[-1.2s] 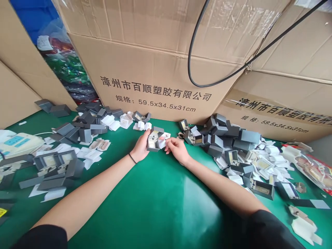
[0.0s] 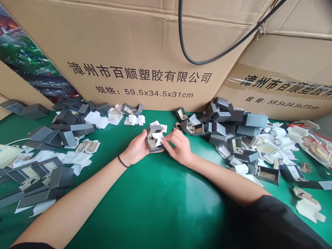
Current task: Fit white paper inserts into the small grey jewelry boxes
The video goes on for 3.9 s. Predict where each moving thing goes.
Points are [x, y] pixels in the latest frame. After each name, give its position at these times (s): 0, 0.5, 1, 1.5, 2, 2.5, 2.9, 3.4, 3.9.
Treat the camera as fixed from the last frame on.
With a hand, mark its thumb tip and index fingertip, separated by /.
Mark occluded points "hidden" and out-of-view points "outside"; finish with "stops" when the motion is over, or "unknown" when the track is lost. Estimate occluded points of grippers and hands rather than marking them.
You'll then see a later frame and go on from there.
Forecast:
small grey hinged jewelry box: [155, 140] [158, 144] [156, 142] [155, 142] [154, 139] [154, 140] [154, 139] [152, 139] [145, 135]
white creased paper liner: [158, 139] [156, 143] [156, 142] [155, 143] [154, 140] [153, 140] [153, 139] [152, 138] [145, 135]
left hand: [147, 129]/[159, 128] [152, 133]/[164, 132] [151, 132]/[163, 131] [150, 131]/[162, 130] [148, 131]/[159, 130] [148, 131]/[161, 131] [148, 131]/[161, 131] [146, 130]/[159, 129] [138, 127]/[150, 123]
right hand: [164, 140]/[163, 142] [160, 144]/[161, 144] [155, 156]/[155, 147] [155, 157]/[155, 147] [156, 152]/[154, 139] [155, 151]/[154, 136] [155, 151]/[155, 135] [156, 149]/[155, 137] [161, 136]/[161, 130]

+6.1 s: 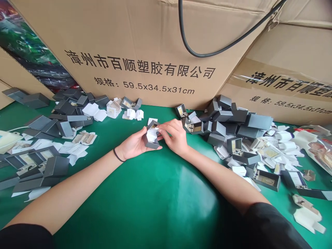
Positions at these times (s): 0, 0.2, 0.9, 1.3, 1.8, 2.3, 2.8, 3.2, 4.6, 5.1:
small grey hinged jewelry box: [152, 136] [155, 136] [152, 151] [136, 149] [113, 145] [112, 151] [121, 151] [129, 143] hidden [110, 144]
white creased paper liner: [151, 136] [153, 135] [154, 149] [140, 147] [121, 143] [120, 149] [125, 152] [134, 143] hidden hidden
flat white square insert: [155, 129] [156, 129] [150, 141] [136, 139] [113, 137] [116, 141] [123, 142] [131, 137] hidden [113, 136]
folded white box-shaped insert: [134, 114] [134, 114] [134, 114] [134, 114] [136, 116] [148, 130] [149, 134] [152, 129] [151, 129] [143, 142]
left hand: [147, 127]/[158, 125] [149, 128]/[158, 125] [153, 139]/[155, 137] [137, 136]/[145, 134] [111, 131]/[123, 130] [117, 135]/[130, 137] [123, 137]/[137, 131] [134, 135]/[133, 125] unknown
right hand: [160, 129]/[156, 129] [159, 129]/[156, 129] [160, 135]/[161, 132] [157, 140]/[152, 134] [134, 121]/[135, 114] [147, 140]/[143, 132] [150, 146]/[144, 134] [152, 138]/[148, 131] [153, 138]/[148, 132] [147, 148]/[137, 146]

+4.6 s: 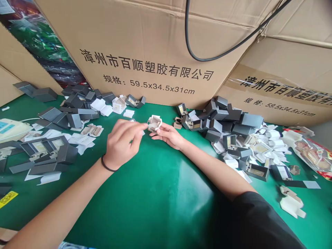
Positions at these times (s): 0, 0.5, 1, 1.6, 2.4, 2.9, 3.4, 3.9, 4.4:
folded white box-shaped insert: [155, 124] [145, 135] [144, 135] [146, 135] [146, 138] [146, 138] [146, 138] [147, 140] [143, 139]
right hand: [156, 131]/[152, 126] [151, 139]/[142, 137] [152, 139]/[143, 137] [152, 140]/[144, 136] [153, 135]/[143, 140] [151, 133]/[147, 141] [150, 135]/[155, 146] [151, 137]/[152, 148] [150, 137]/[144, 141]

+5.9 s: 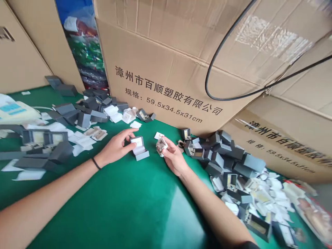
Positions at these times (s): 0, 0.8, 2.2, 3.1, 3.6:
small grey hinged jewelry box: [139, 148] [143, 150] [150, 150] stops
folded white box-shaped insert: [162, 145] [163, 143] [154, 148] [152, 151] [152, 151]
left hand: [136, 143]/[138, 130] [139, 154]/[144, 139] [145, 156]/[148, 139] stops
right hand: [163, 150]/[163, 137] [165, 146]/[165, 136] [150, 155]/[153, 141] [150, 160]/[151, 144] [152, 158]/[152, 148]

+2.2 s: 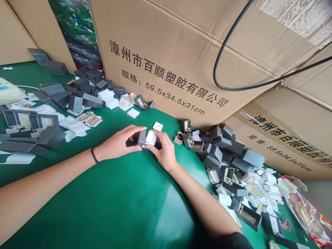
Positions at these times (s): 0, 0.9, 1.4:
right hand: [147, 146]/[150, 131] [146, 150]/[148, 134] [149, 148]/[149, 138]

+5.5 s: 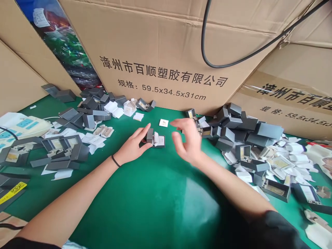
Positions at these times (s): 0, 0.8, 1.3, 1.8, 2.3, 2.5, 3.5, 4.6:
left hand: [151, 143]/[151, 124] [153, 144]/[153, 124] [152, 143]/[155, 125] [152, 142]/[154, 125] [150, 143]/[154, 125] [150, 144]/[155, 126] [156, 141]/[156, 130] [157, 138]/[160, 131]
right hand: [169, 136]/[165, 127] [158, 145]/[156, 140] [158, 147]/[155, 144] [156, 147]/[155, 143] [154, 148]/[152, 147] [153, 148]/[153, 148] [152, 145]/[154, 140] [160, 138]/[157, 136]

